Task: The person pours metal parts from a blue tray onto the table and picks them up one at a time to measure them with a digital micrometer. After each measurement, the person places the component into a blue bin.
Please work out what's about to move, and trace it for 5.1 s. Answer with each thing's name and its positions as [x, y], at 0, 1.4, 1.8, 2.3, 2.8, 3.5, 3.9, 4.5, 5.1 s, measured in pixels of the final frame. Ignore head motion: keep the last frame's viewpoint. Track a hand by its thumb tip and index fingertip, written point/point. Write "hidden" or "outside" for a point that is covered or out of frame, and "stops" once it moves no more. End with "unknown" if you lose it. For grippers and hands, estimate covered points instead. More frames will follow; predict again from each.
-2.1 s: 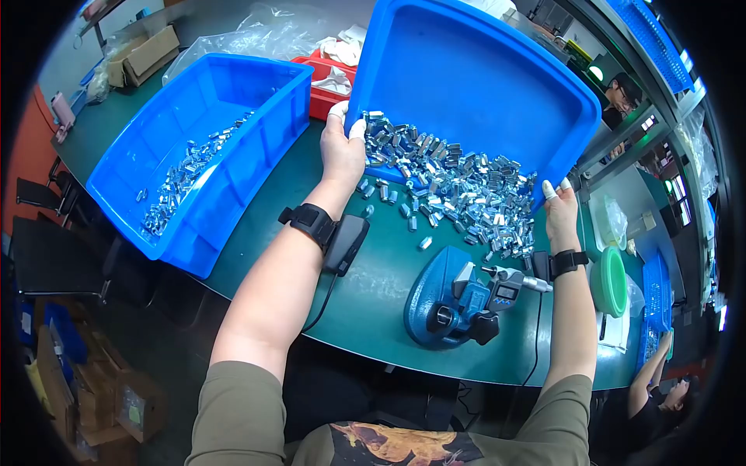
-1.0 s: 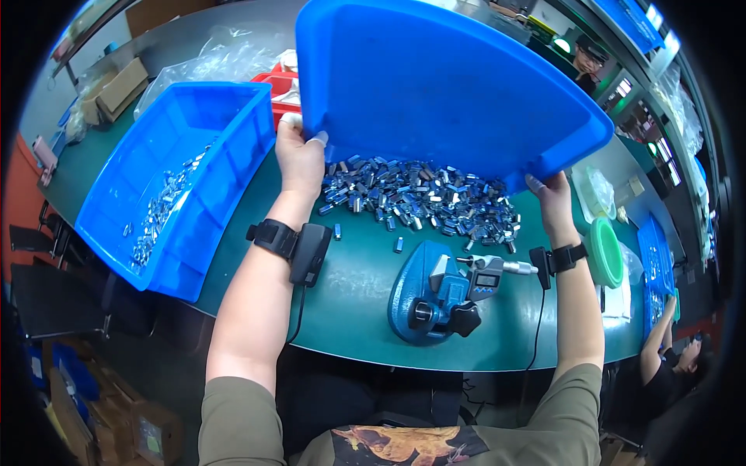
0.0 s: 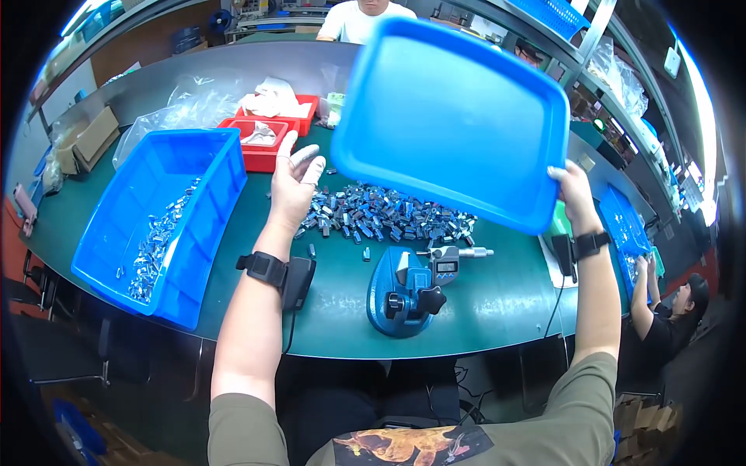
shallow blue plastic tray: [455, 121] [498, 184] [516, 175] [511, 188] [518, 183] [512, 185] [513, 185] [511, 190] [507, 188]
pile of small metal parts: [387, 216] [411, 211] [420, 218] [414, 229] [408, 219] [393, 194] [382, 186] [368, 211] [362, 198]
left hand: [320, 160]/[296, 133] [358, 191]/[357, 175] [443, 226]/[462, 209] [448, 241]/[450, 231] [445, 229]/[458, 220] [408, 261]/[416, 258] [381, 242]/[387, 237] [415, 208]/[418, 201] [417, 277]/[425, 271]
right hand: [550, 171]/[546, 164] [540, 225]/[536, 223] [557, 225]/[549, 220] [555, 229]/[548, 224] [556, 227]/[548, 223] [553, 227]/[545, 225] stops

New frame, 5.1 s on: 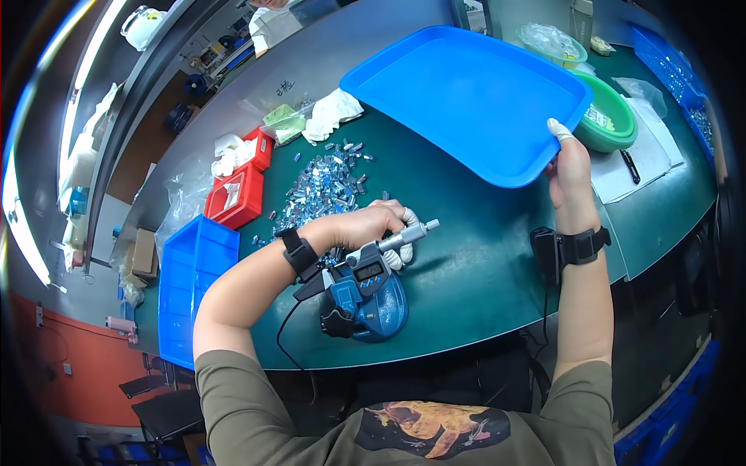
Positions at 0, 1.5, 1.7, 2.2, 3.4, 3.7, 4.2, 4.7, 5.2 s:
shallow blue plastic tray: [469, 101] [472, 118] stops
small shiny metal part: hidden hidden [320, 225] [305, 222] [346, 236] [345, 242] [346, 243] [246, 255] hidden
left hand: [397, 264]/[407, 252] [319, 221]/[315, 220] [321, 228]/[316, 227] [307, 229]/[309, 217] [334, 241]/[347, 227] [334, 244]/[347, 230] [334, 244]/[348, 230] [239, 265]/[236, 251] [313, 331]/[288, 291]
right hand: [553, 119]/[545, 119] [468, 200]/[459, 206] [457, 196]/[439, 211] [404, 332]/[390, 288] [437, 208]/[441, 222] [439, 205]/[441, 225] [445, 200]/[448, 227] [435, 202]/[436, 223] [436, 198]/[437, 220]

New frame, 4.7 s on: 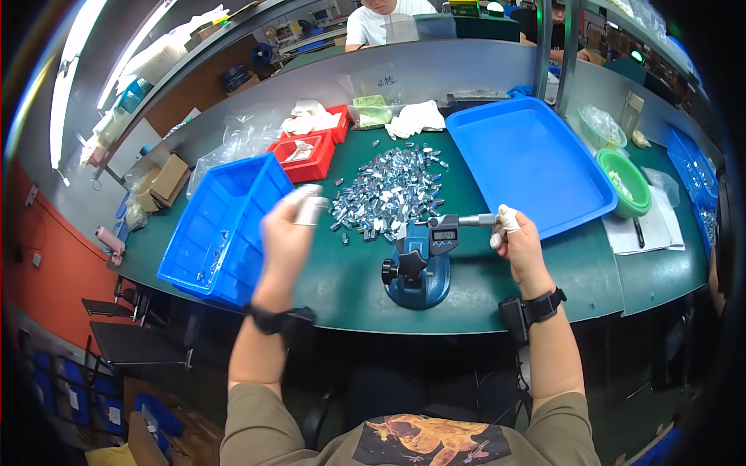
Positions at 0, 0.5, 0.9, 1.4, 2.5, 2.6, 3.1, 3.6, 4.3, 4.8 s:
small shiny metal part: hidden hidden hidden hidden [421, 220] [421, 219] [420, 221] [419, 221] [419, 218] [213, 213]
left hand: [312, 202]/[312, 190] [357, 291]/[347, 245] [420, 307]/[408, 251] [384, 204]/[381, 188] [412, 220]/[421, 209] [411, 219]/[420, 209] [410, 219]/[417, 210] [409, 219]/[417, 208] [412, 217]/[418, 209] [219, 212]/[214, 203]
right hand: [503, 205]/[497, 223] [504, 203]/[498, 221] [504, 200]/[495, 219] [506, 189]/[497, 212] [512, 203]/[503, 219] [512, 203]/[503, 219] [510, 204]/[504, 225] [511, 203]/[503, 221] [509, 204]/[504, 221] [503, 204]/[499, 221]

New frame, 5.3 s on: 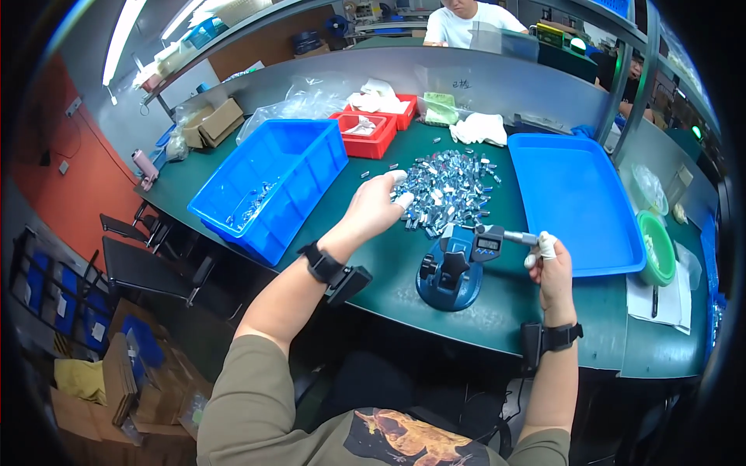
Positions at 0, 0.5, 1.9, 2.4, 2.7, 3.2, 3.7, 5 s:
small shiny metal part: hidden hidden [464, 203] [462, 204] [468, 212] [471, 224] stops
left hand: [403, 199]/[398, 177] [308, 185]/[289, 157] [461, 207]/[464, 197] [459, 208]/[462, 203] [464, 211]/[468, 213] [471, 213]/[477, 214] [467, 211]/[475, 215] [465, 215]/[476, 213]

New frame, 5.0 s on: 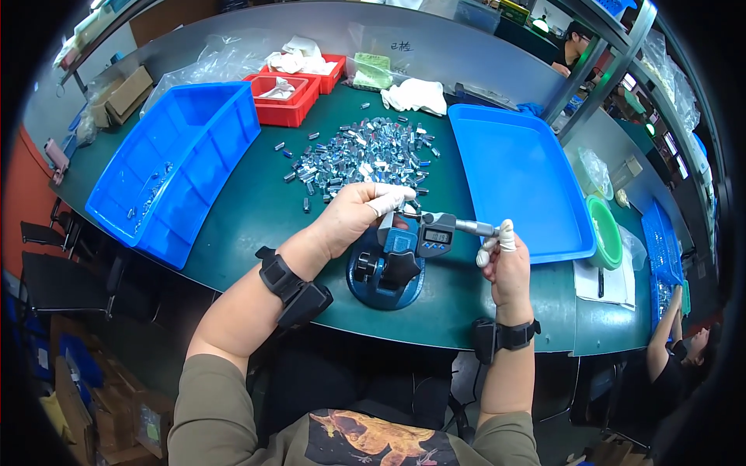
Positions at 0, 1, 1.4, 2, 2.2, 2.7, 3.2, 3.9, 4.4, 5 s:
small shiny metal part: hidden hidden hidden hidden hidden hidden hidden hidden [383, 172] [405, 206]
left hand: [401, 199]/[413, 196] [400, 201]/[412, 199] [397, 199]/[407, 193] [402, 200]/[413, 198] [399, 199]/[412, 197] [399, 197]/[411, 194] [166, 132]/[171, 125] [281, 176]/[278, 166] [373, 173]/[377, 166] [397, 198]/[405, 195]
right hand: [505, 222]/[490, 246] [505, 221]/[490, 243] [501, 224]/[489, 236] [507, 224]/[492, 247] [506, 223]/[493, 244] [499, 221]/[487, 234] [495, 218]/[483, 227] [485, 217]/[470, 229] [495, 217]/[480, 228] [502, 223]/[488, 235]

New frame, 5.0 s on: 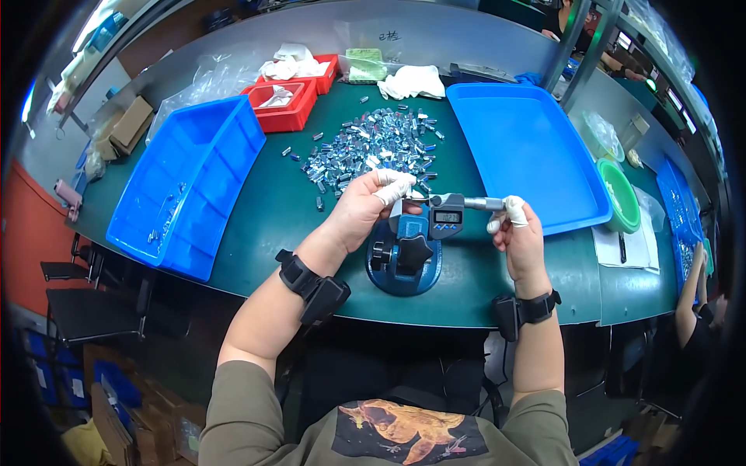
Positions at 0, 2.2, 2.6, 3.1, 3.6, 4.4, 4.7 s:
small shiny metal part: hidden hidden [351, 177] [417, 192] [414, 194] [405, 185] [403, 187]
left hand: [405, 185]/[412, 181] [320, 200]/[312, 191] [351, 187]/[348, 180] [407, 186]/[415, 177] [403, 189]/[412, 181] [396, 185]/[407, 172] [393, 186]/[410, 175]
right hand: [513, 196]/[500, 210] [520, 173]/[491, 196] [520, 180]/[493, 202] [520, 185]/[500, 209] [511, 190]/[502, 215] [506, 188]/[497, 208] [504, 187]/[495, 208]

